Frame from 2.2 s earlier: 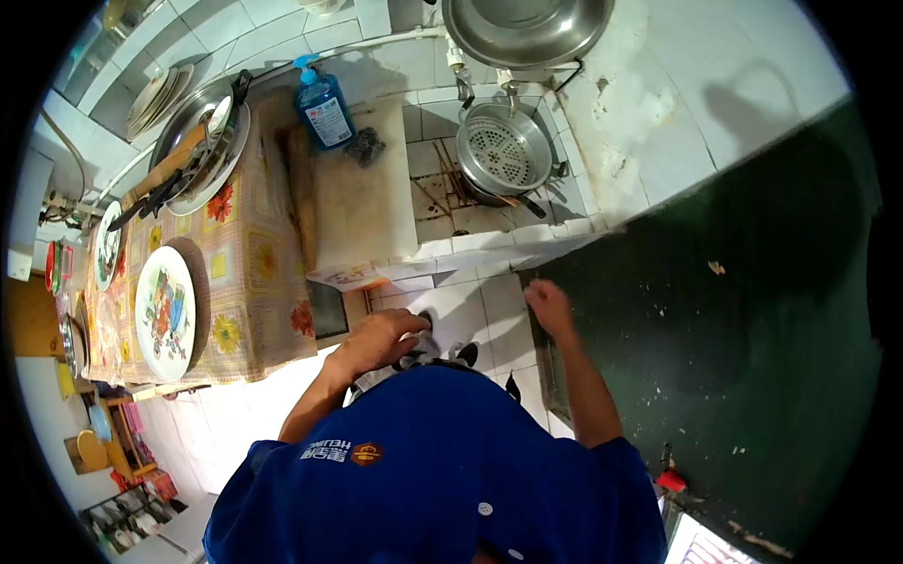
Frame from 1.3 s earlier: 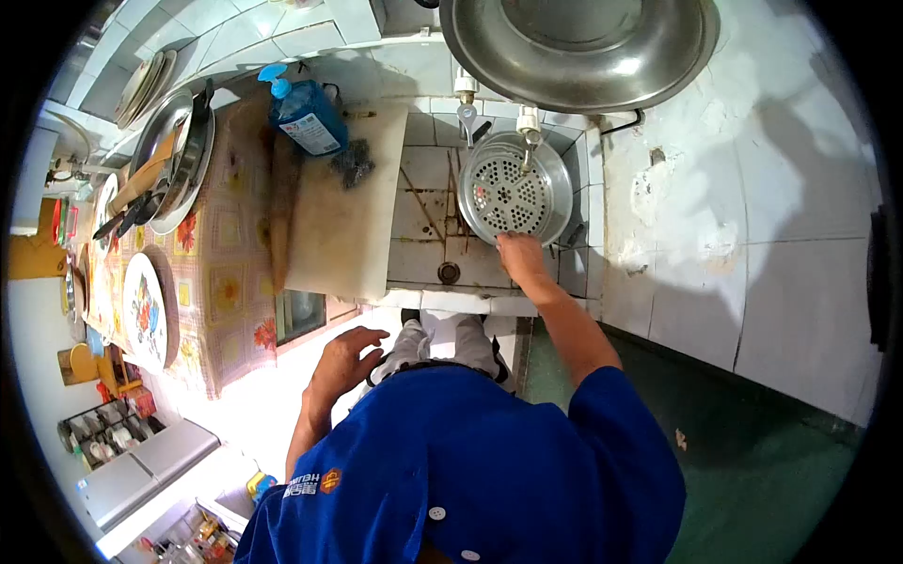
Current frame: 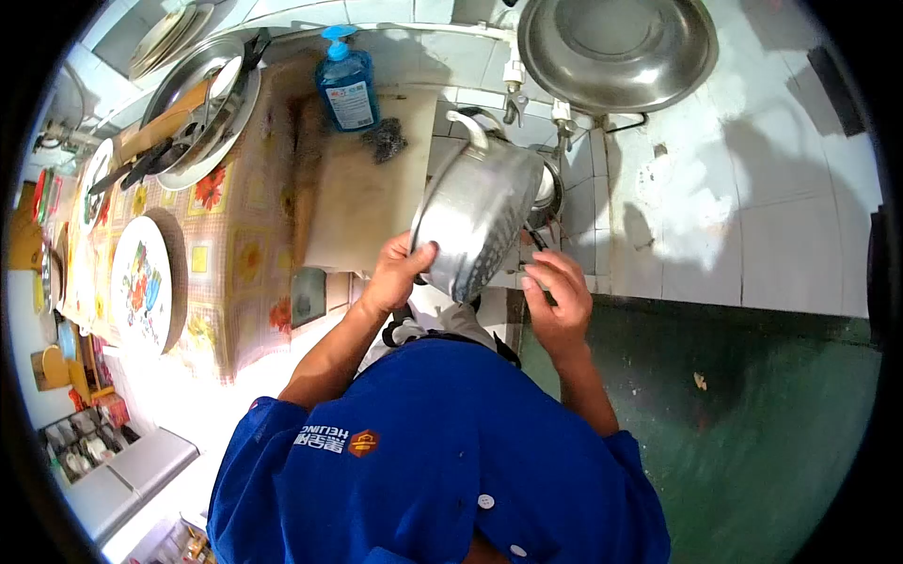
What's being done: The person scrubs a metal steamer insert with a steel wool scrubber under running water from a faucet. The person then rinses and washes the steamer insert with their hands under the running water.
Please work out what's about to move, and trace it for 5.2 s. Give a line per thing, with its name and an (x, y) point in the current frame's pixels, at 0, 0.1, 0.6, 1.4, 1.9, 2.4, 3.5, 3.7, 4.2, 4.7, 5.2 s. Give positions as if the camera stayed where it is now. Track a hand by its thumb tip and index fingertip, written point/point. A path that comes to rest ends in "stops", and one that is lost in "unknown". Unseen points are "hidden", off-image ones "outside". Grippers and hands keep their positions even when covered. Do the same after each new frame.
perforated metal steamer insert: (477, 216) (462, 205) (466, 178) (442, 206) (335, 204) (398, 167) (535, 161) (534, 160) (526, 164) stops
steel wool scrubber: (384, 140) (384, 140) (384, 140) (384, 140) (381, 132) (550, 197) (586, 152) (595, 168) (538, 158) (523, 155) (515, 147)
left hand: (437, 252)/(447, 253) (383, 223)/(412, 219) (371, 236)/(399, 213) (386, 250)/(419, 235) (298, 274)/(322, 255) (347, 223)/(378, 212) (464, 180)/(488, 181) (463, 182)/(487, 183) (460, 187)/(482, 187) (464, 178)/(486, 180) (470, 176)/(490, 181)
right hand: (527, 280)/(532, 269) (534, 277)/(537, 267) (592, 234)/(590, 216) (531, 157)/(523, 154) (384, 158)/(373, 131) (545, 200)/(553, 186) (576, 147)/(577, 135) (586, 152)/(594, 152) (543, 163)/(552, 152) (517, 149)/(527, 141) (509, 148)/(516, 137)

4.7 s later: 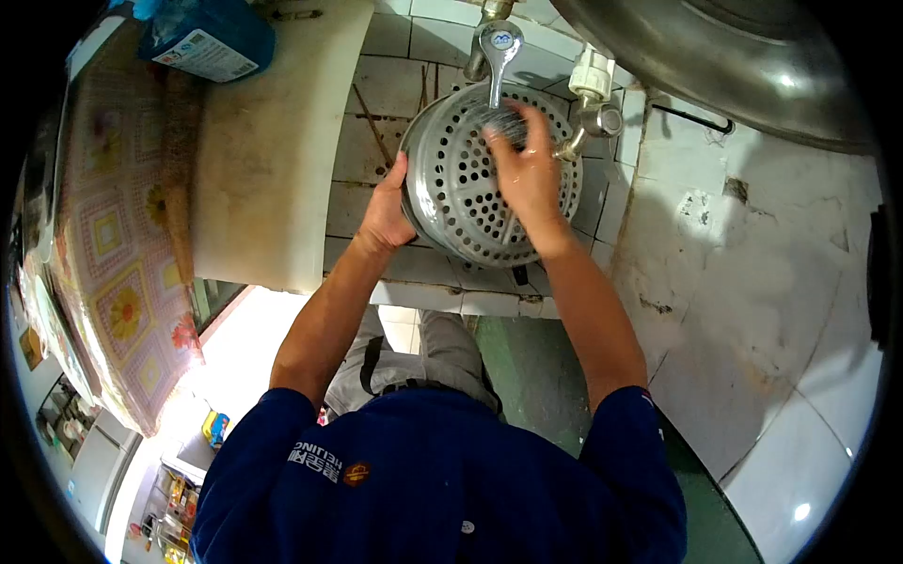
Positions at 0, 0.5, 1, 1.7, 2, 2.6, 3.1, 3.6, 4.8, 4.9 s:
perforated metal steamer insert: (490, 175) (500, 175) (499, 176) (496, 176) (501, 176) (506, 177) (499, 180) (505, 178) (443, 167) (445, 165)
steel wool scrubber: (505, 128) (494, 104) (474, 121) (517, 96) (484, 120) (428, 144) (537, 74) (421, 166) (518, 108) (530, 100)
left hand: (399, 151)/(438, 152) (413, 144)/(449, 149) (418, 141)/(445, 149) (415, 142)/(443, 151) (416, 144)/(440, 152) (413, 142)/(435, 150) (419, 138)/(439, 148) (410, 143)/(436, 150) (355, 147)/(385, 158) (354, 145)/(381, 163)
right hand: (493, 123)/(517, 104) (482, 112)/(501, 91) (492, 112)/(510, 92) (506, 100)/(527, 84) (474, 116)/(493, 92) (444, 136)/(458, 106) (505, 91)/(521, 80) (442, 164)/(450, 133) (506, 103)/(529, 91) (528, 104)/(549, 95)

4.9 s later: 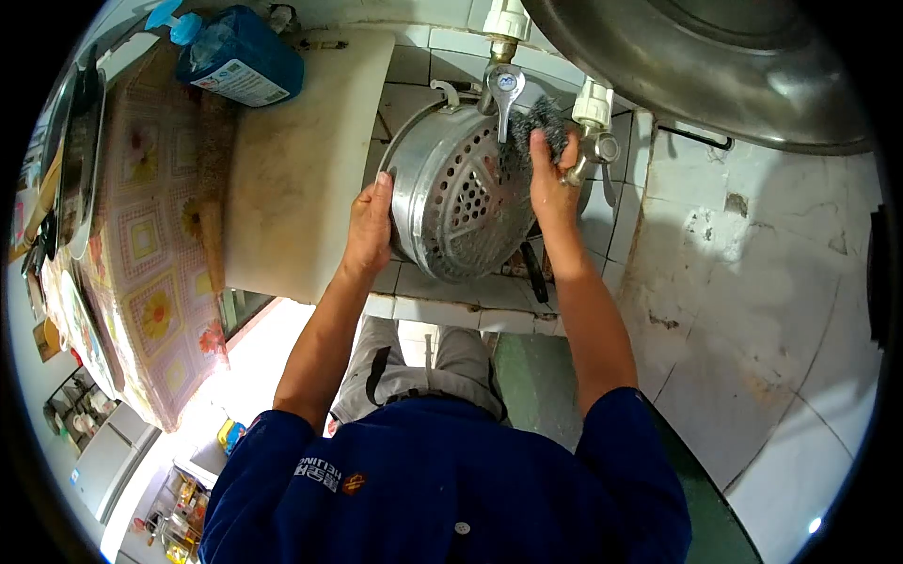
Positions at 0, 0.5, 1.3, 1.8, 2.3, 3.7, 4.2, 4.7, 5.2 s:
perforated metal steamer insert: (463, 190) (438, 216) (483, 234) (463, 226) (473, 195) (486, 177) (486, 175) (497, 178) (494, 174)
steel wool scrubber: (538, 130) (565, 198) (548, 182) (529, 159) (549, 181) (528, 210) (471, 245) (427, 211) (421, 208)
left hand: (380, 171)/(405, 188) (385, 206)/(387, 222) (491, 257)/(462, 249) (389, 176)/(406, 187) (375, 171)/(413, 171) (394, 164)/(429, 163) (398, 167)/(431, 167) (402, 174)/(439, 175) (399, 172)/(432, 175)
right hand: (536, 133)/(557, 122) (574, 188)/(578, 185) (553, 180)/(543, 175) (538, 174)/(525, 168) (547, 182)/(564, 165) (540, 230)/(542, 197) (503, 247)/(491, 225) (462, 227)/(441, 197) (454, 221)/(437, 194)

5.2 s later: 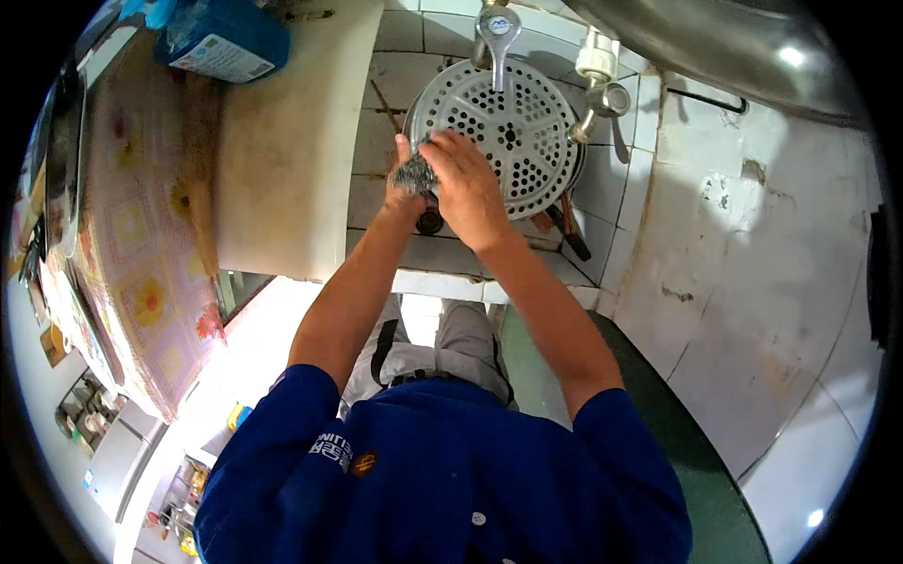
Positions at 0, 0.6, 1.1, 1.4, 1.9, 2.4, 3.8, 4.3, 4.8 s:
steel wool scrubber: (416, 173) (547, 184) (550, 159) (555, 137) (539, 130) (487, 113) (526, 81) (538, 85) (559, 124)
left hand: (394, 139)/(430, 141) (392, 146)/(426, 146) (394, 143)/(426, 144) (393, 140)/(426, 140) (412, 144)/(429, 145) (412, 139)/(431, 137) (411, 140)/(433, 138) (410, 141)/(432, 140) (417, 132)/(443, 131)
right hand: (453, 186)/(433, 157) (541, 203)/(539, 174) (558, 173)/(561, 138) (562, 164)/(566, 131) (561, 148)/(560, 117) (512, 113)/(496, 88) (520, 90)/(521, 64) (527, 99)/(532, 81) (558, 144)/(562, 114)

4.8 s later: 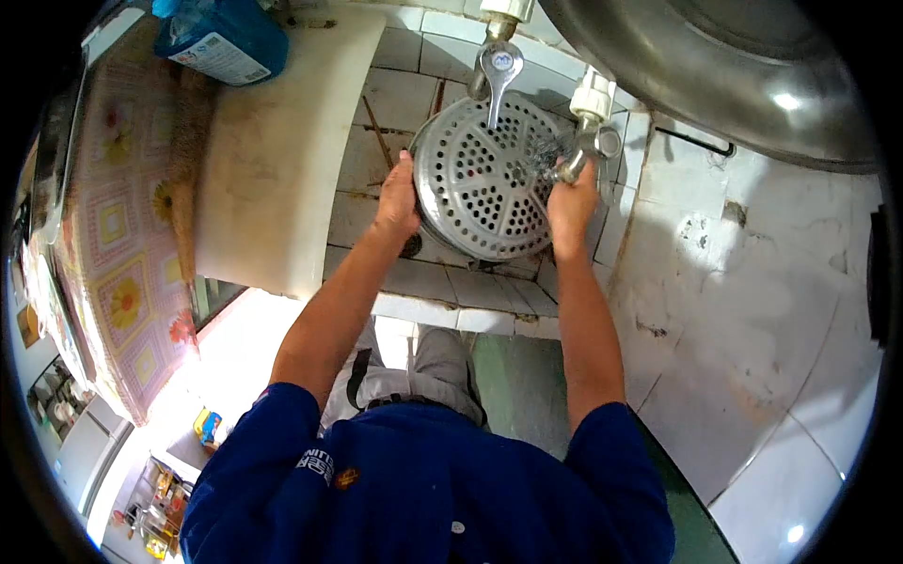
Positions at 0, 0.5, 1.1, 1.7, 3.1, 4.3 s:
perforated metal steamer insert: (488, 176) (480, 165) (461, 145) (493, 176) (473, 198) (472, 186)
steel wool scrubber: (546, 158) (551, 197) (583, 206) (607, 164) (583, 135) (595, 164)
left hand: (404, 154)/(430, 155) (385, 163)/(410, 156) (387, 169)/(415, 157) (376, 177)/(423, 169) (390, 161)/(406, 160) (420, 208)/(386, 166)
right hand: (543, 177)/(550, 148) (552, 220)/(561, 187) (582, 216)/(599, 196) (600, 178)/(584, 168) (574, 142)/(577, 120) (575, 158)/(574, 154)

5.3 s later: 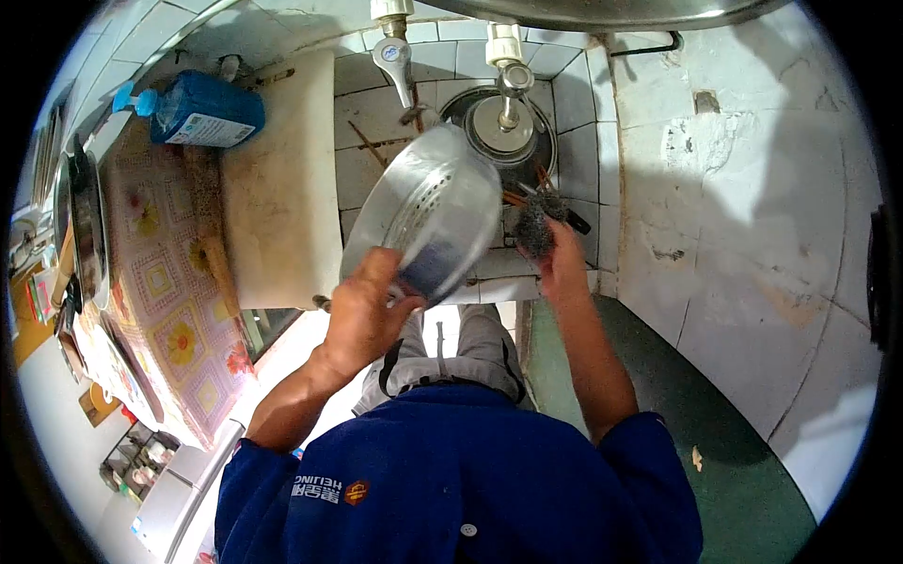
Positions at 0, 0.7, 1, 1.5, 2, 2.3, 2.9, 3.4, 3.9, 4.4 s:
perforated metal steamer insert: (422, 219) (489, 152) (494, 150) (486, 147) (480, 146) (481, 151) (477, 149) (471, 144) (460, 151) (452, 152)
steel wool scrubber: (538, 226) (542, 182) (550, 177) (548, 178) (444, 120) (491, 97) (434, 166) (442, 129) (517, 135) (467, 202)
left hand: (415, 299)/(404, 264) (460, 236)/(464, 230) (449, 242)/(454, 214) (421, 188)/(425, 162) (425, 202)/(429, 187) (422, 201)/(427, 186) (413, 199)/(419, 177) (413, 199)/(416, 178) (398, 211)/(400, 179) (391, 218)/(387, 183)
right hand: (548, 218)/(538, 213) (543, 184)/(559, 169) (546, 178)/(558, 173) (553, 177)/(563, 158) (459, 134)/(461, 118) (476, 120)/(483, 110) (453, 154)/(450, 141) (449, 149)/(450, 141) (513, 154)/(512, 138) (490, 195)/(481, 181)

